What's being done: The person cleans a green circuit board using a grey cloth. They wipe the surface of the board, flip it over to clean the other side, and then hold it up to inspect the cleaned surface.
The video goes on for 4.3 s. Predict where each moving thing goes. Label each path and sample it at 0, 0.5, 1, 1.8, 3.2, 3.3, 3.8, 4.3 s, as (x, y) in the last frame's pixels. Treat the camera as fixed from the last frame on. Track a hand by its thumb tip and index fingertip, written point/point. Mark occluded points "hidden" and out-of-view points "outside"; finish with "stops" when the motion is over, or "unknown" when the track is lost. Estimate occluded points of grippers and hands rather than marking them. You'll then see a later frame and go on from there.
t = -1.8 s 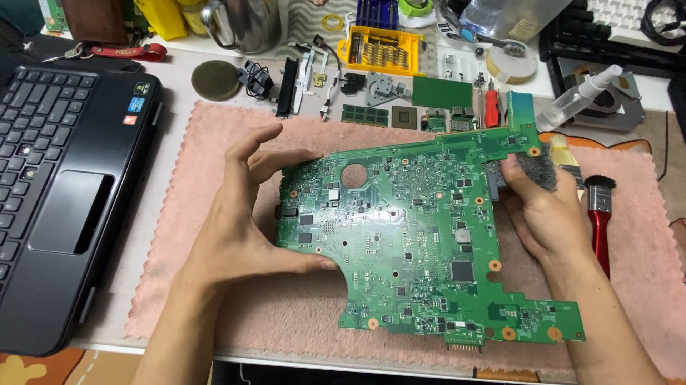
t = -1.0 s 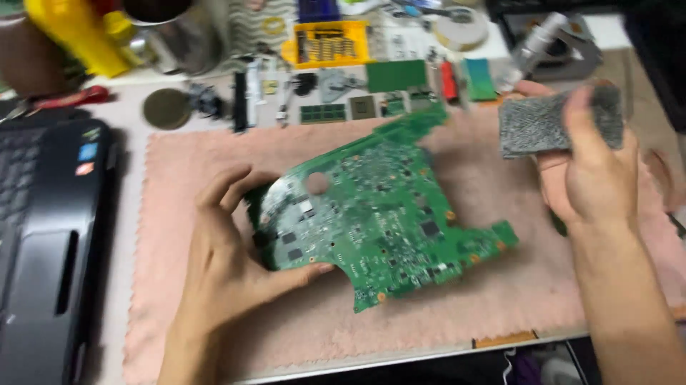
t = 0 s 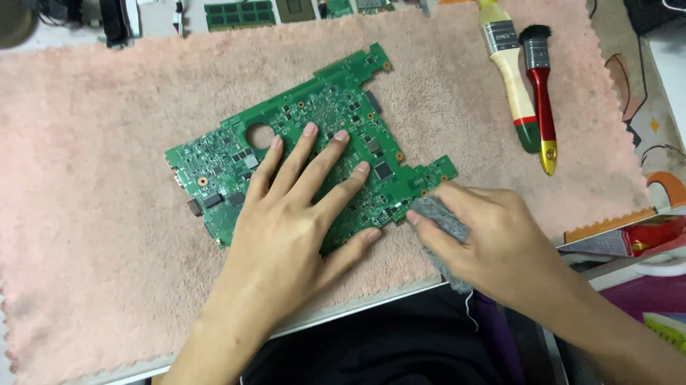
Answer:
grey cloth: (442, 230) (432, 215) (431, 222) (424, 229) (434, 219) (421, 229) (466, 203) (486, 179)
left hand: (381, 232)/(368, 167) (377, 230)/(363, 167) (376, 233)/(363, 169) (377, 232)/(366, 170) (378, 231)/(365, 168) (378, 232)/(365, 167) (385, 240)/(366, 166) (233, 217)/(214, 205)
right hand: (415, 220)/(442, 227) (406, 208)/(424, 214) (404, 215)/(419, 217) (399, 221)/(404, 219) (405, 213)/(411, 211) (403, 220)/(405, 219) (432, 200)/(436, 193) (462, 150)/(454, 172)

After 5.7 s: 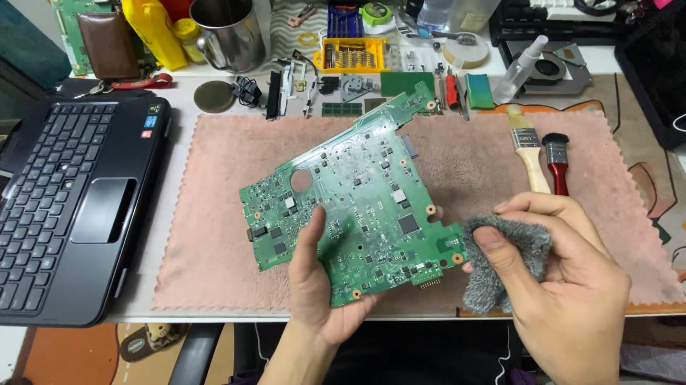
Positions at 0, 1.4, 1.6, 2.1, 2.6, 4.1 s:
green circuit board: (348, 209) (342, 215) (341, 212) (348, 212) (360, 220) (348, 211)
grey cloth: (506, 260) (497, 233) (486, 233) (480, 217) (482, 202) (484, 210)
left hand: (317, 210)/(375, 188) (333, 243)/(374, 204) (341, 243)/(378, 210) (361, 243)/(406, 220) (393, 249)/(411, 217) (353, 225)/(401, 207)
right hand: (485, 232)/(489, 224) (466, 224)/(476, 225) (455, 229)/(464, 223) (462, 221)/(464, 216) (462, 202)/(473, 193) (467, 195)/(475, 195)

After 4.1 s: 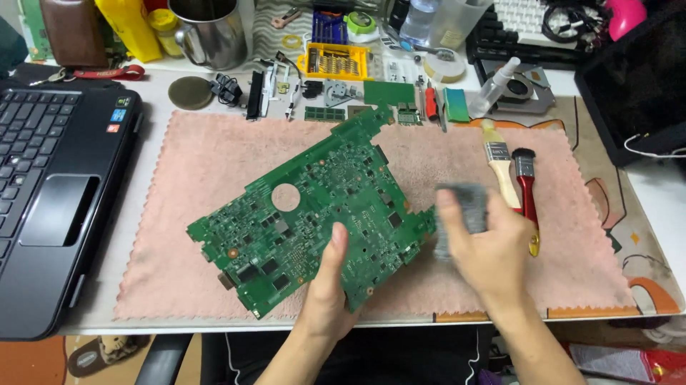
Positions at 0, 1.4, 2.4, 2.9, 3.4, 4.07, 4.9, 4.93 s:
green circuit board: (330, 214) (319, 209) (322, 212) (318, 206) (328, 206) (322, 200) (320, 203) (328, 201)
grey cloth: (461, 216) (464, 220) (386, 273) (365, 288) (386, 275) (438, 218) (426, 188) (426, 189)
left hand: (336, 228)/(382, 211) (321, 216)/(340, 212) (280, 245)/(342, 203) (277, 237)/(352, 209) (278, 238)/(348, 198) (279, 231)/(303, 205) (285, 228)/(348, 184) (298, 224)/(360, 188)
right hand: (445, 201)/(453, 201) (453, 220)/(471, 180) (370, 263)/(374, 241) (358, 276)/(356, 262) (387, 263)/(383, 250) (423, 216)/(439, 200) (419, 180)/(417, 169) (421, 179)/(414, 172)

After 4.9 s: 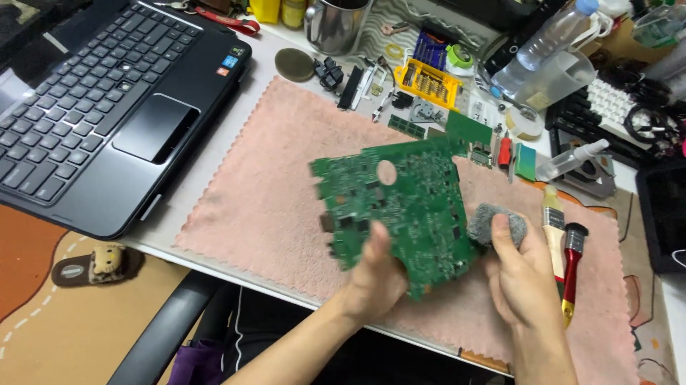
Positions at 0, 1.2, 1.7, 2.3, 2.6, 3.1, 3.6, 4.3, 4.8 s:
green circuit board: (405, 205) (439, 219) (441, 227) (468, 229) (477, 228) (479, 219) (456, 231) (455, 245) (453, 239)
grey cloth: (496, 227) (417, 268) (475, 246) (476, 246) (471, 251) (447, 249) (465, 207) (508, 183) (509, 184)
left hand: (373, 217)/(436, 205) (325, 196)/(408, 190) (330, 195)/(410, 194) (363, 203)/(436, 206) (375, 212)/(441, 206) (399, 219)/(456, 212) (368, 215)/(442, 210) (373, 211)/(417, 229) (373, 211)/(418, 216)
right hand: (498, 217)/(487, 208) (416, 265)/(415, 246) (462, 236)/(470, 224) (468, 237)/(478, 223) (445, 251)/(453, 236) (432, 239)/(439, 232) (444, 203)/(453, 196) (495, 174)/(498, 173) (491, 184)/(494, 177)

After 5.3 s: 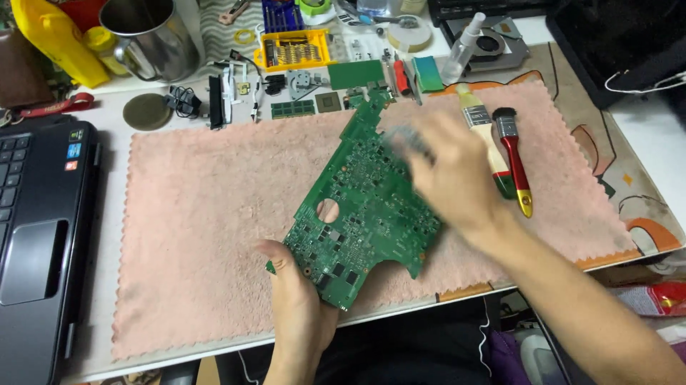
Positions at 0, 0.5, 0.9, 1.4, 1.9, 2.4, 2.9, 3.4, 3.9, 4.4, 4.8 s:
green circuit board: (364, 214) (370, 212) (381, 212) (379, 222) (389, 224) (388, 226) (388, 223) (378, 210) (379, 199) stops
grey cloth: (409, 144) (545, 123) (565, 165) (564, 174) (568, 177) (567, 164) stops
left hand: (256, 242)/(325, 203) (245, 229)/(311, 200) (254, 222)/(320, 195) (259, 221)/(324, 203) (263, 221)/(331, 202) (261, 222)/(332, 204) (262, 222)/(331, 205) (255, 225)/(321, 201) (237, 242)/(315, 195) stops
right hand: (406, 164)/(374, 156) (531, 111)/(545, 103) (586, 145)/(573, 140) (591, 143)/(565, 160) (597, 145)/(603, 142) (591, 146)/(596, 140) (589, 149)/(588, 146) (571, 179)/(555, 183) (423, 227)/(445, 175) (429, 235)/(442, 185) (433, 239)/(445, 188)

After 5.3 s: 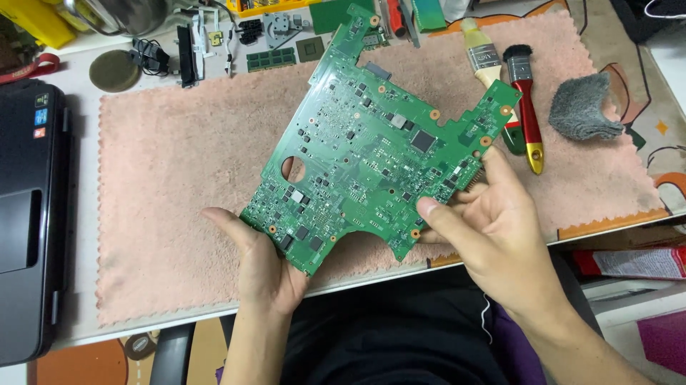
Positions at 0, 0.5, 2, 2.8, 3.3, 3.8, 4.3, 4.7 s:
right hand: (422, 203)/(439, 148) (424, 206)/(440, 149) (433, 206)/(436, 153) (445, 218)/(439, 144) (438, 222)/(434, 156) (422, 206)/(433, 159) stops

